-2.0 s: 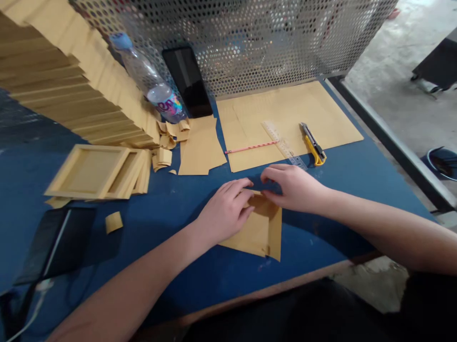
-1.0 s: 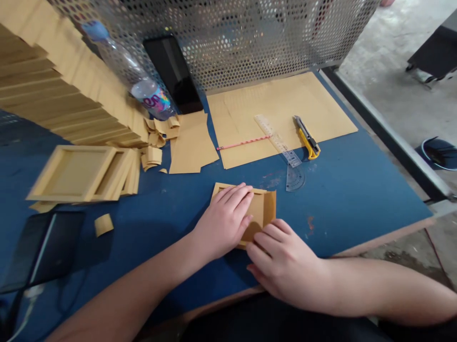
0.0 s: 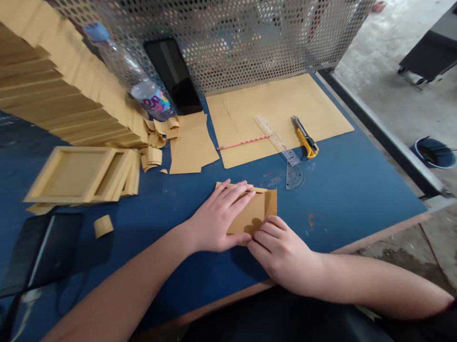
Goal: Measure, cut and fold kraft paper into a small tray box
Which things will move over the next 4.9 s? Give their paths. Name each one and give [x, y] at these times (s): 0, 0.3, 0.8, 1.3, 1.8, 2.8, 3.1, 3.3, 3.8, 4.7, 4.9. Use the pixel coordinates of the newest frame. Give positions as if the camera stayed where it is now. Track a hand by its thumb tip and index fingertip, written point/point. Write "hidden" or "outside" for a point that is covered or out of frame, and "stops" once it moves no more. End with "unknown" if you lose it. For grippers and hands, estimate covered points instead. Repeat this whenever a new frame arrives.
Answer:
left hand: [252, 234]/[257, 192] [250, 236]/[256, 191] [253, 243]/[256, 191] [255, 252]/[256, 190] unknown
right hand: [254, 244]/[253, 249] [255, 243]/[259, 254] [253, 245]/[260, 255] [284, 233]/[275, 232] [274, 234]/[268, 231] [267, 229]/[254, 227] [268, 229]/[254, 228] [269, 230]/[255, 227] [266, 227]/[252, 227] stops

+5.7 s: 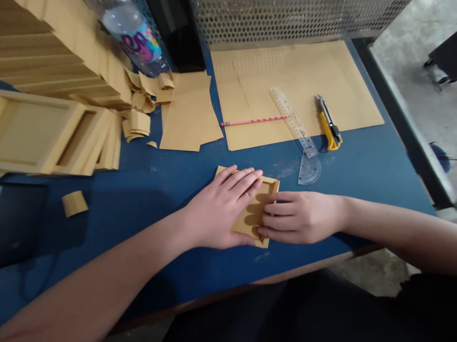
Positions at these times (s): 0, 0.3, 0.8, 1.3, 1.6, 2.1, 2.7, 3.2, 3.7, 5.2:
folded kraft paper tray: [246, 208] [247, 208] [247, 207] [247, 208] [247, 207] [246, 208] [245, 207] [246, 209] [239, 206] outside
right hand: [270, 234]/[260, 230] [274, 235]/[262, 229] [272, 235]/[262, 229] [272, 236]/[262, 228] [271, 236]/[262, 227] [267, 235]/[261, 230] [267, 227]/[262, 223] [273, 204]/[270, 190] [276, 208]/[265, 184] [46, 99]/[46, 80]

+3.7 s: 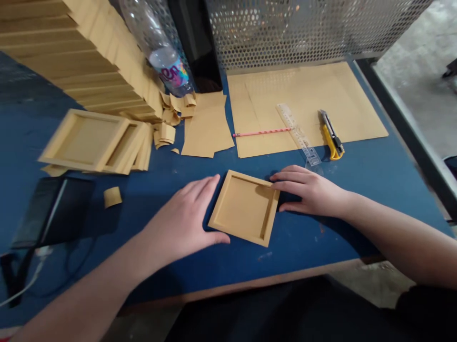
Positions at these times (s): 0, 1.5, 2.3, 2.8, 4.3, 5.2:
folded kraft paper tray: [245, 207] [51, 131] [83, 129] [90, 129] [83, 135] [83, 135]
short stack of paper trays: [99, 143] [99, 143] [103, 151] [104, 151] [78, 161] [78, 161]
pink pencil: [261, 132] [261, 132] [261, 132] [261, 132] [219, 123] [203, 132]
clear plastic ruler: [298, 134] [298, 134] [298, 134] [298, 134] hidden [215, 126]
clear plastic protractor: [314, 170] [314, 170] [314, 170] [314, 170] [314, 170] [317, 225]
left hand: [229, 234]/[220, 174] [62, 148]/[57, 134] [97, 149]/[93, 135] [101, 152]/[93, 138] [214, 122]/[212, 110] unknown
right hand: [278, 211]/[269, 189] [105, 117]/[106, 104] [121, 149]/[128, 135] [122, 155]/[125, 139] unknown

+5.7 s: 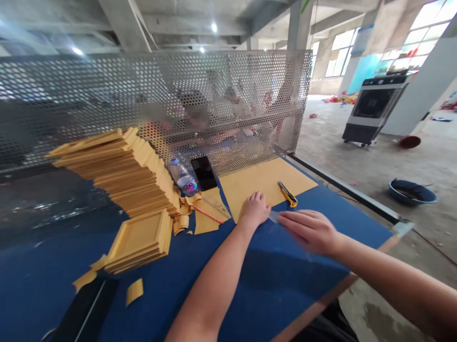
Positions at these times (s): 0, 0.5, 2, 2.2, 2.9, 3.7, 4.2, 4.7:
kraft paper sheet: [262, 186] [256, 187] [262, 195] [257, 193] [255, 192] [251, 244] [262, 242] [252, 244]
pink pencil: [207, 215] [207, 215] [207, 215] [207, 215] [207, 215] [207, 215] [207, 215] [228, 216]
clear plastic protractor: [276, 218] [208, 199] stops
yellow utility knife: [288, 195] [279, 185] hidden hidden hidden [282, 176] stops
left hand: [271, 205]/[267, 197] [275, 215]/[272, 206] [220, 199]/[216, 193] [210, 201]/[206, 191] [190, 203]/[184, 197] [214, 219]/[208, 211] [267, 282]/[267, 269] [265, 277]/[266, 263]
right hand: [285, 230]/[275, 224] [263, 199]/[264, 191] [286, 178]/[282, 176] [285, 181]/[280, 180] [289, 192]/[281, 191] [274, 201]/[272, 198] [233, 214]/[231, 206] unknown

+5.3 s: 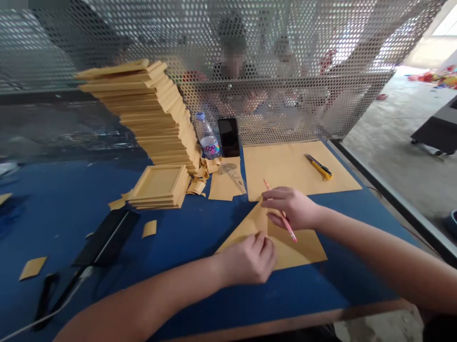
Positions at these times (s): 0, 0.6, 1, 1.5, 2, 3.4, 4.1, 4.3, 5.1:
kraft paper sheet: [275, 237] [273, 240] [273, 237] [266, 224] [260, 228] stops
pink pencil: [280, 211] [284, 224] [298, 225] [285, 212] [281, 227] stops
left hand: [269, 257]/[271, 246] [265, 239]/[261, 241] [256, 250]/[267, 231] [250, 245]/[261, 227] [247, 241]/[259, 227] [248, 247]/[259, 229] stops
right hand: [269, 213]/[264, 211] [277, 237]/[264, 227] [286, 251]/[277, 220] [272, 233]/[268, 212] [273, 249]/[268, 235] [275, 244]/[269, 235] stops

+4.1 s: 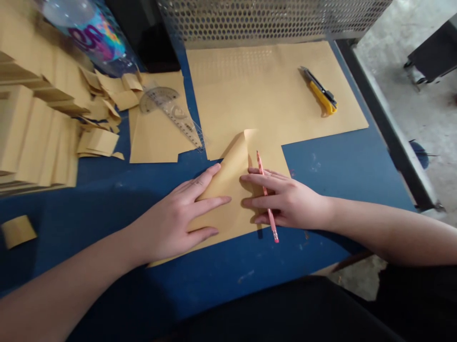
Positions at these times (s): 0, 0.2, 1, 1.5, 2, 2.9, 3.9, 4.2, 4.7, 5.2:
left hand: [215, 222]/[229, 201] [215, 222]/[230, 201] [216, 223]/[230, 200] [215, 222]/[230, 199] [215, 224]/[222, 221] [210, 239]/[225, 234] stops

